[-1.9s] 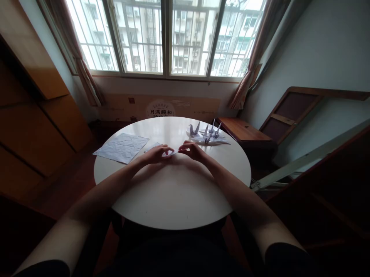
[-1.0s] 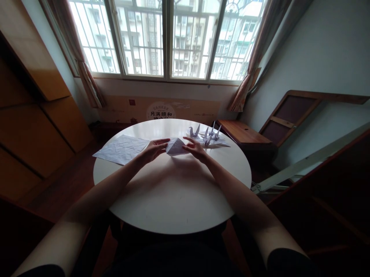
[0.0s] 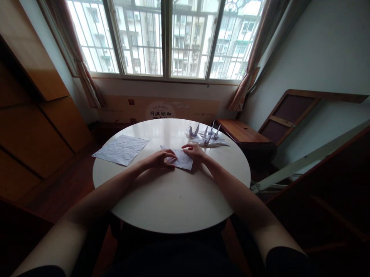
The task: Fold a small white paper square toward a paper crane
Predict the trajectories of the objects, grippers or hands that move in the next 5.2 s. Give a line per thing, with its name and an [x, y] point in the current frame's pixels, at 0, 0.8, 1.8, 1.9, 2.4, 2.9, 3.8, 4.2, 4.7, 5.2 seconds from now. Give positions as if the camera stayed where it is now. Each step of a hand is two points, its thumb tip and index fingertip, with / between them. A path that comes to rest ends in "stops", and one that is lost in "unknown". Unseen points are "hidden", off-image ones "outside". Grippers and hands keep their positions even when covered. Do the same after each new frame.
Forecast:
folded white origami paper: [181, 158] [173, 151] [174, 152] [175, 152] [178, 155] [178, 155] [173, 150] stops
left hand: [175, 168]/[178, 160] [170, 158]/[174, 155] [170, 162]/[173, 160] [171, 163]/[173, 162] [174, 167]/[177, 166] [174, 166]/[177, 162] [171, 161]/[174, 158] stops
right hand: [182, 150]/[181, 149] [179, 161]/[174, 152] [186, 155]/[179, 148] [186, 153]/[180, 145] [183, 152]/[181, 145] [183, 152]/[180, 150] [176, 158]/[173, 157] [184, 152]/[184, 155] [176, 157]/[173, 156] [176, 160]/[171, 158]

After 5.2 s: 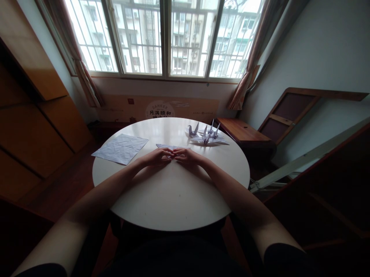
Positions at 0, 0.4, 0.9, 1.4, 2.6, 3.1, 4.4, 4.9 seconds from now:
left hand: [171, 160]/[176, 157] [171, 160]/[176, 157] [171, 160]/[176, 156] [170, 160]/[176, 156] [171, 163]/[176, 160] [166, 155]/[164, 156] [170, 159]/[176, 155] [171, 160]/[176, 157]
right hand: [176, 159]/[171, 157] [175, 160]/[171, 158] [175, 160]/[170, 157] [175, 160]/[171, 157] [175, 154]/[171, 152] [174, 159]/[170, 154] [175, 160]/[170, 149] [174, 160]/[169, 151]

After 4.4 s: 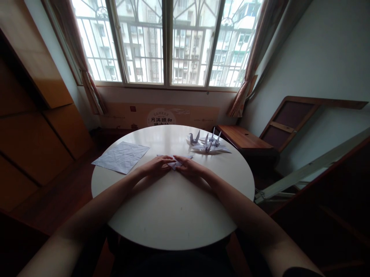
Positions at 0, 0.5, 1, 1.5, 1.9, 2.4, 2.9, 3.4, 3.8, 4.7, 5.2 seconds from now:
right hand: [176, 168]/[171, 157] [175, 169]/[170, 159] [176, 171]/[171, 164] [176, 172]/[170, 164] [176, 172]/[170, 163] [177, 172]/[170, 162] [177, 171]/[170, 163] [182, 167]/[178, 165] [178, 164]/[177, 165] [183, 158]/[181, 156] [178, 167]/[177, 168]

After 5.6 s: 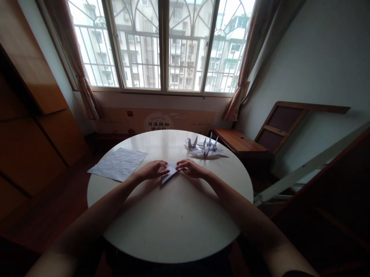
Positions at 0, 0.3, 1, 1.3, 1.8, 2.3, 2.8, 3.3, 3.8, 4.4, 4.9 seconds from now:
folded white origami paper: [171, 172] [172, 169] [172, 169] [172, 169] [172, 169] [170, 169] [165, 159] [170, 164] [170, 162] [174, 165] [175, 169]
left hand: [169, 171]/[168, 171] [172, 178]/[172, 168] [169, 177]/[172, 167] [169, 175]/[171, 169] [169, 177]/[171, 167] [166, 172]/[170, 166] [164, 160]/[167, 162] [176, 170]/[176, 154] [171, 168]/[172, 153] [174, 170]/[172, 150] [173, 168]/[173, 154]
right hand: [182, 169]/[175, 170] [179, 171]/[174, 169] [178, 174]/[175, 170] [177, 174]/[174, 170] [177, 171]/[174, 170] [175, 168]/[173, 169] [173, 159]/[180, 143] [168, 171]/[173, 156] [177, 165]/[175, 150] [176, 164]/[173, 160] [174, 164]/[175, 163]

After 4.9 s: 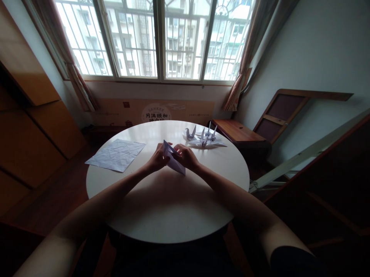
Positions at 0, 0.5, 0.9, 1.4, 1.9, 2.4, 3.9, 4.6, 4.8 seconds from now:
folded white origami paper: [173, 159] [173, 158] [176, 158] [178, 159] [179, 154] [177, 152] [173, 155] stops
left hand: [171, 158]/[171, 145] [167, 157]/[169, 148] [171, 157]/[175, 148] [169, 159]/[176, 149] [171, 163]/[174, 143] [170, 161]/[174, 145] [167, 161]/[173, 159] [163, 160]/[169, 155] [163, 160]/[169, 155]
right hand: [172, 154]/[173, 153] [177, 153]/[174, 151] [180, 151]/[179, 152] [181, 149]/[181, 152] [177, 151]/[176, 151] [174, 154]/[172, 153] [178, 157]/[175, 153] unknown

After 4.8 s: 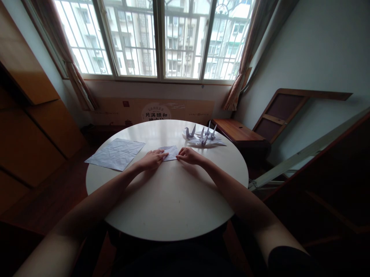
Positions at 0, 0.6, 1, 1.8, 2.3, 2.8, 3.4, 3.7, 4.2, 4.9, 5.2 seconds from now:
folded white origami paper: [171, 153] [170, 153] [170, 153] [170, 153] [175, 160] [174, 163] [172, 157] stops
left hand: [162, 159]/[168, 154] [162, 159]/[168, 154] [162, 159]/[168, 154] [163, 158]/[168, 154] [165, 163]/[171, 164] [170, 166]/[171, 162] [168, 164]/[173, 157] stops
right hand: [174, 158]/[180, 162] [176, 161]/[174, 159] [176, 161]/[174, 159] [176, 162]/[174, 159] [182, 153]/[175, 152] [182, 158]/[172, 159] [177, 159]/[172, 158] stops

